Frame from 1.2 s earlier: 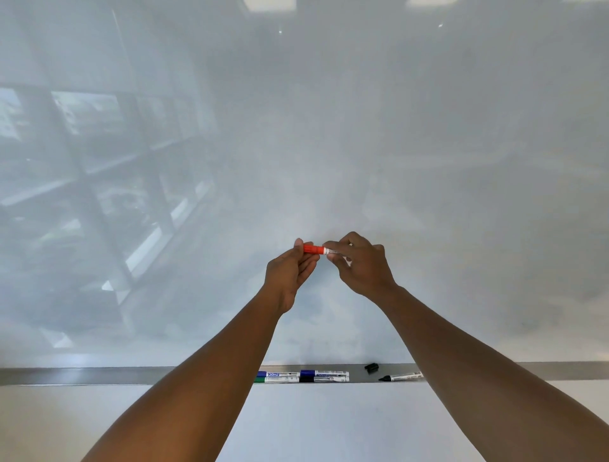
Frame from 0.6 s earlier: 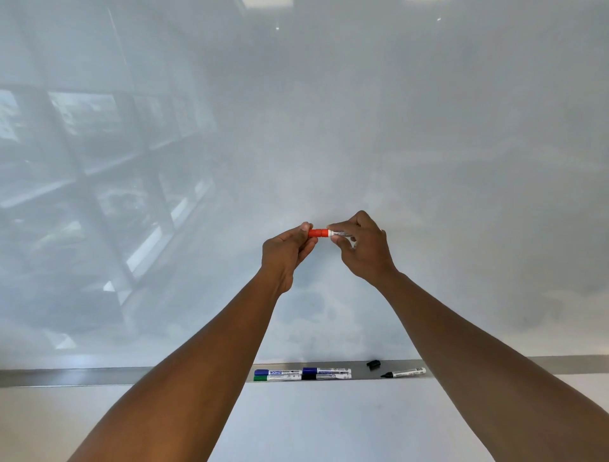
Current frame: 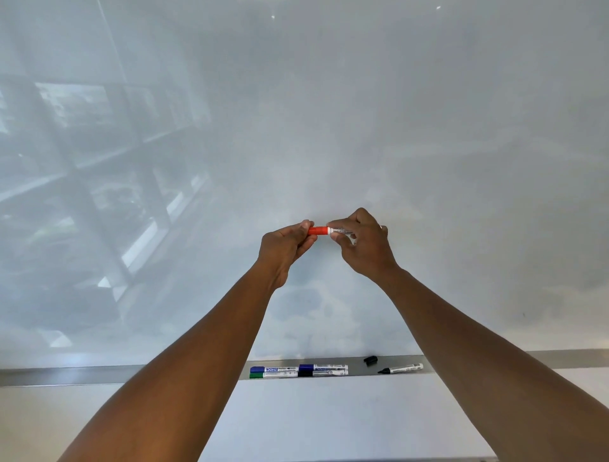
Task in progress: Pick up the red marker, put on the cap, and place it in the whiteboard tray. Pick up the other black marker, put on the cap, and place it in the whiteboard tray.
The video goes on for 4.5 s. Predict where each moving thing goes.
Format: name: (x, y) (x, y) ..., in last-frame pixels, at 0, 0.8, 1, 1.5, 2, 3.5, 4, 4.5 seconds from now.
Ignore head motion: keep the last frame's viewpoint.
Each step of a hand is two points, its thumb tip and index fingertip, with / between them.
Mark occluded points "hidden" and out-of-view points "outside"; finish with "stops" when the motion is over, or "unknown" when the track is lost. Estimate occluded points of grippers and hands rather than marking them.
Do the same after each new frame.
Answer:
red marker: (332, 231) (351, 299) (357, 317) (369, 353) (374, 371) stops
black marker: (402, 369) (402, 369) (402, 369) (402, 369) (402, 369) (402, 363) (406, 356) (395, 342)
black marker cap: (370, 360) (370, 360) (370, 360) (370, 360) (370, 360) hidden hidden (366, 344)
left hand: (307, 225)/(312, 224) (335, 300)/(334, 295) (342, 319)/(341, 313) (355, 352)/(356, 348) (359, 364)/(360, 364) (369, 356)/(374, 361) (370, 356)/(377, 354) (363, 340)/(371, 346)
right hand: (335, 235)/(327, 226) (364, 302)/(351, 294) (371, 320)/(357, 311) (381, 351)/(369, 346) (385, 368)/(373, 362) (409, 365)/(401, 361) (413, 361)/(409, 355) (400, 352)/(393, 339)

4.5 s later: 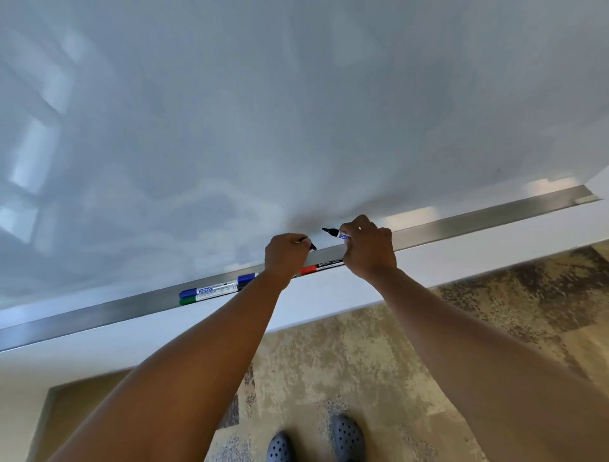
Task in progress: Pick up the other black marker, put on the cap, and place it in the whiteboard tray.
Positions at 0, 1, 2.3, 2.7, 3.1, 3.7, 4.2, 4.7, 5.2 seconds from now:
black marker: (345, 236) (260, 187) (233, 169) (255, 210) (282, 244) (305, 259) (316, 256) (319, 260) (318, 261)
black marker cap: (310, 245) (229, 187) (201, 170) (228, 212) (259, 246) (286, 261) (301, 258) (305, 263) (304, 264)
left hand: (306, 242)/(316, 247) (211, 184)/(220, 186) (176, 170)/(192, 171) (211, 216)/(219, 209) (246, 250)/(251, 242) (274, 265)/(274, 257) (277, 271)/(280, 259) (282, 274)/(280, 259) (274, 275)/(277, 262)
right hand: (352, 246)/(343, 232) (270, 194)/(251, 180) (242, 173)/(226, 164) (274, 212)/(248, 202) (297, 244)/(278, 234) (318, 257)/(302, 252) (329, 256)/(315, 250) (333, 258)/(318, 252) (328, 261)/(315, 258)

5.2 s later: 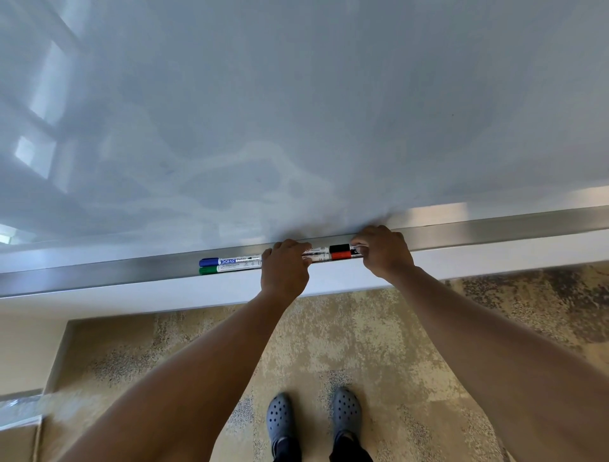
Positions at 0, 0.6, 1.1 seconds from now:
right hand: (368, 248)/(353, 242) (358, 247)/(348, 245) (350, 249)/(345, 238)

